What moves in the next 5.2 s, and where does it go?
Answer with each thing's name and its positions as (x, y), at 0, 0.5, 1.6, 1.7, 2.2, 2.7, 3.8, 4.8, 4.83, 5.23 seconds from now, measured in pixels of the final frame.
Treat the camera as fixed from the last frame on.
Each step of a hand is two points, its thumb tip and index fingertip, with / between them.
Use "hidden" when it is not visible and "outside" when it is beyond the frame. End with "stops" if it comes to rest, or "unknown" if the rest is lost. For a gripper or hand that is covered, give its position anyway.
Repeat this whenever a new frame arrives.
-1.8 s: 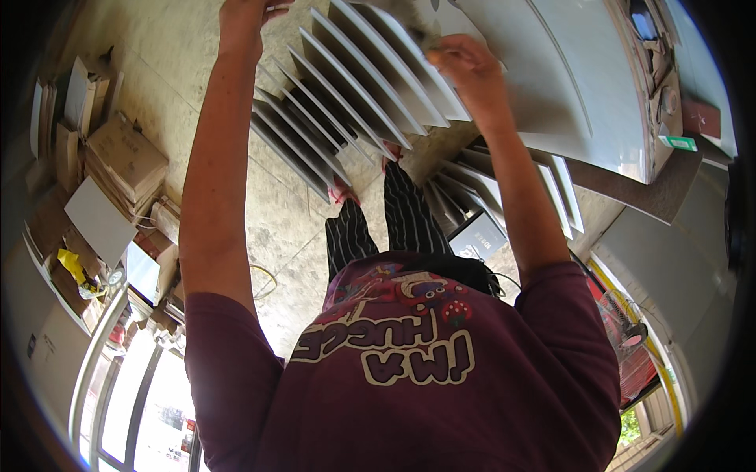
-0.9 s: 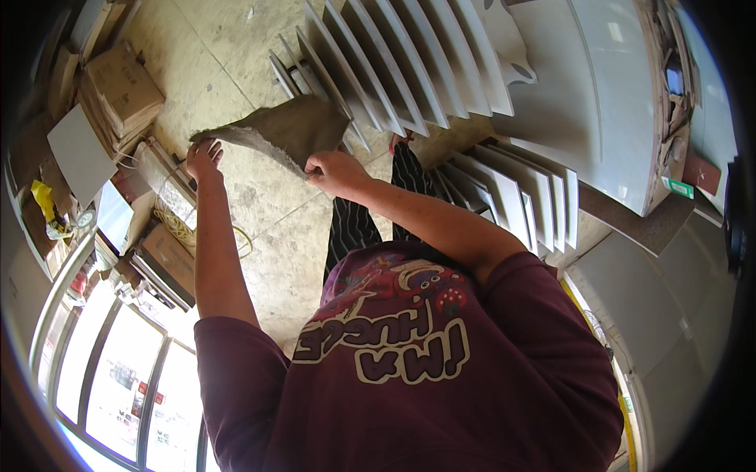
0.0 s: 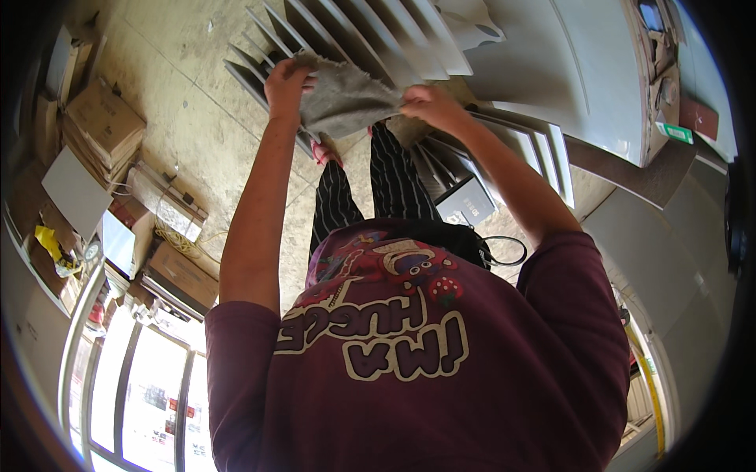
gray frayed cloth: (344, 99) (476, 47) (328, 107) (320, 113) (241, 178) (306, 77) outside (193, 123) (198, 123) (266, 50)
left hand: (306, 68)/(301, 60) outside (258, 128)/(256, 122) (248, 142)/(245, 136) (205, 167)/(201, 164) (270, 39)/(267, 33) outside (145, 128)/(143, 125) (146, 122)/(144, 119) (226, 15)/(225, 10)
right hand: (405, 111)/(406, 104) (555, 94)/(552, 88) (365, 163)/(364, 153) (348, 171)/(347, 162) (290, 195)/(289, 187) (348, 110)/(351, 103) (357, 47)/(358, 41) (255, 140)/(256, 134) (256, 138)/(257, 131) (309, 85)/(312, 78)

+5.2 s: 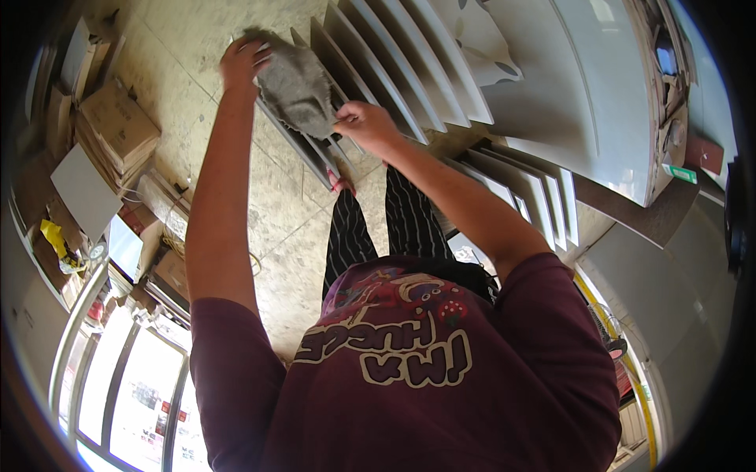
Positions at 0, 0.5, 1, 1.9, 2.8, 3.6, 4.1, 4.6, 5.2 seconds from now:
gray frayed cloth: (295, 85) (459, 45) (500, 77) (283, 192) (418, 83) (408, 99) (400, 91) (399, 89) (385, 114)
left hand: (255, 43)/(254, 36) outside (414, 25)/(418, 21) (222, 184)/(221, 180) (309, 82)/(309, 76) (356, 53)/(346, 36) (361, 38)/(355, 25) (345, 44)/(341, 42) (283, 93)/(281, 88)
right hand: (337, 127)/(340, 119) (524, 79)/(522, 72) (535, 158)/(534, 151) (368, 218)/(368, 207) (470, 169)/(473, 162) (437, 170)/(437, 166) (458, 118)/(464, 96) (455, 95)/(457, 89) (464, 130)/(461, 123)

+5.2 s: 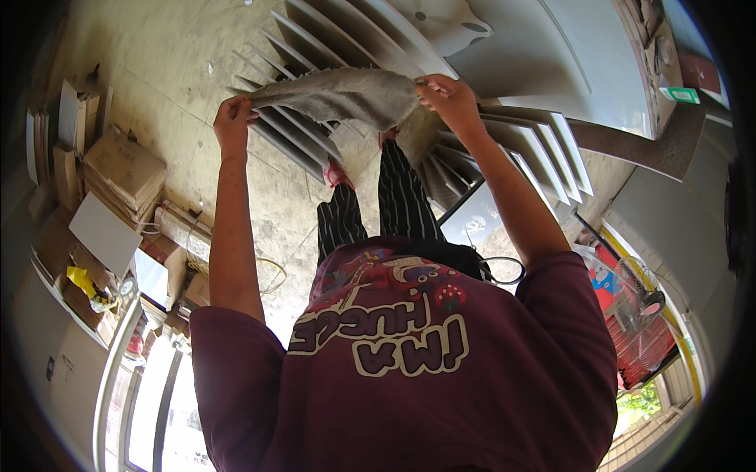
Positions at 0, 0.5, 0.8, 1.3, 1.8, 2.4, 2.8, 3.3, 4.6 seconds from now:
gray frayed cloth: (340, 96) (264, 169) (295, 137) (398, 65) (446, 30) (329, 108) (279, 162) (262, 115) (296, 39)
left hand: (247, 101)/(246, 97) (195, 166)/(195, 162) (243, 124)/(243, 121) (339, 3)/(339, 0) outside (247, 133)/(249, 130) (213, 180)/(212, 178) (206, 96)/(206, 94) (201, 63)/(201, 59)
right hand: (421, 89)/(418, 84) (336, 188)/(332, 180) (353, 162)/(352, 158) (494, 89)/(491, 82) (536, 94)/(537, 83) (377, 171)/(374, 163) (325, 202)/(321, 197) (312, 140)/(313, 136) (332, 93)/(331, 88)

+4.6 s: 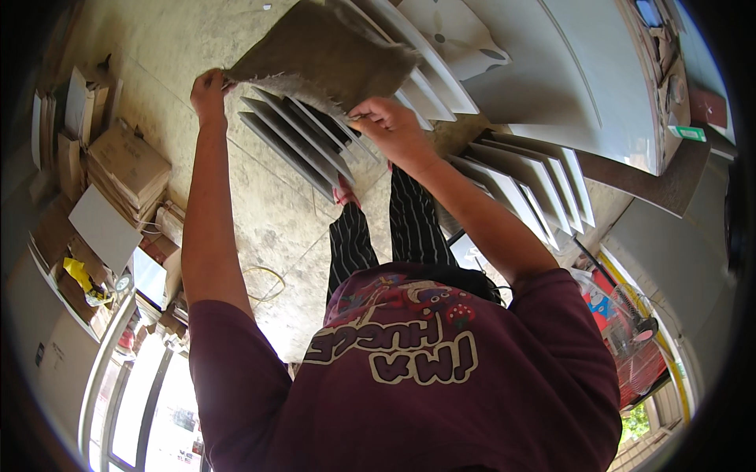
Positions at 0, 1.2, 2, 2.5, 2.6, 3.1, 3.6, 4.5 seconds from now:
gray frayed cloth: (321, 59) (330, 163) (510, 84) (391, 112) (374, 126) (333, 185) (328, 220) (333, 205)
left hand: (218, 72)/(219, 69) (274, 132)/(274, 128) (393, 1)/outside (294, 124)/(294, 121) (284, 143)/(285, 140) (271, 214)/(272, 214) (273, 231)/(274, 228) (242, 201)/(241, 195)
right hand: (357, 123)/(356, 117) (390, 181)/(389, 175) (588, 144)/(590, 134) (429, 180)/(428, 175) (412, 187)/(411, 182) (377, 233)/(375, 226) (387, 224)/(384, 218) (433, 209)/(432, 198)

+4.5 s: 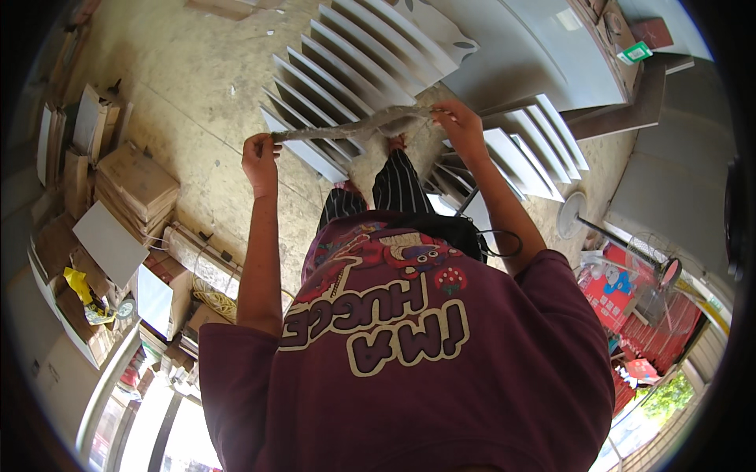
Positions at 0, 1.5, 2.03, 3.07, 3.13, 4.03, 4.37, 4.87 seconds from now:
gray frayed cloth: (354, 127) (384, 173) (361, 178) (434, 46) (442, 41) (458, 30) (454, 26) (377, 92)
left hand: (270, 140)/(269, 136) (309, 184)/(307, 181) (290, 192)/(289, 189) (369, 9)/(366, 9) outside outside outside (299, 113)/(299, 113)
right hand: (437, 118)/(435, 111) (457, 175)/(454, 170) (435, 186)/(434, 181) (501, 80)/(498, 77) (512, 73)/(508, 69) (539, 62)/(536, 56) (528, 83)/(527, 77) (433, 139)/(431, 134)

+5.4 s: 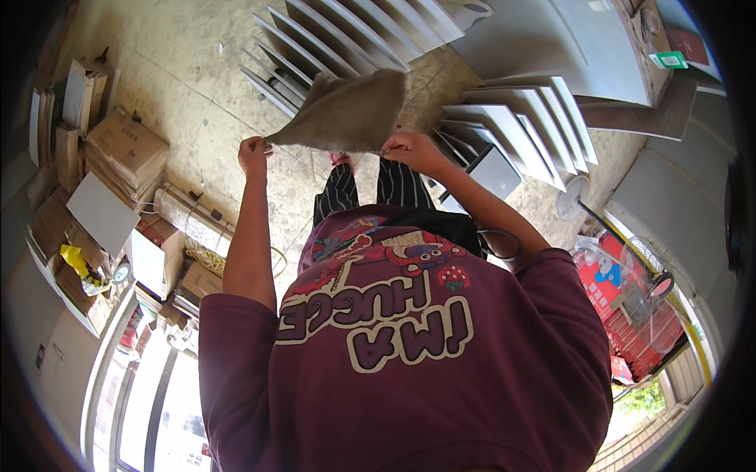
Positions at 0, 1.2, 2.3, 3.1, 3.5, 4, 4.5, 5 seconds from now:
gray frayed cloth: (345, 113) (370, 75) (373, 159) (378, 201) (401, 225) (418, 245) (412, 254) (399, 263)
left hand: (260, 140)/(260, 137) (283, 70)/(283, 66) (291, 163)/(291, 160) (305, 191)/(305, 188) (342, 203)/(341, 199) (378, 217)/(377, 213) (387, 221)/(388, 216) (384, 224)/(383, 220)
right hand: (390, 155)/(388, 150) (454, 110)/(451, 103) (436, 190)/(435, 186) (424, 233)/(424, 228) (433, 260)/(432, 256) (434, 279)/(433, 275) (418, 292)/(417, 289) (395, 300)/(395, 297)

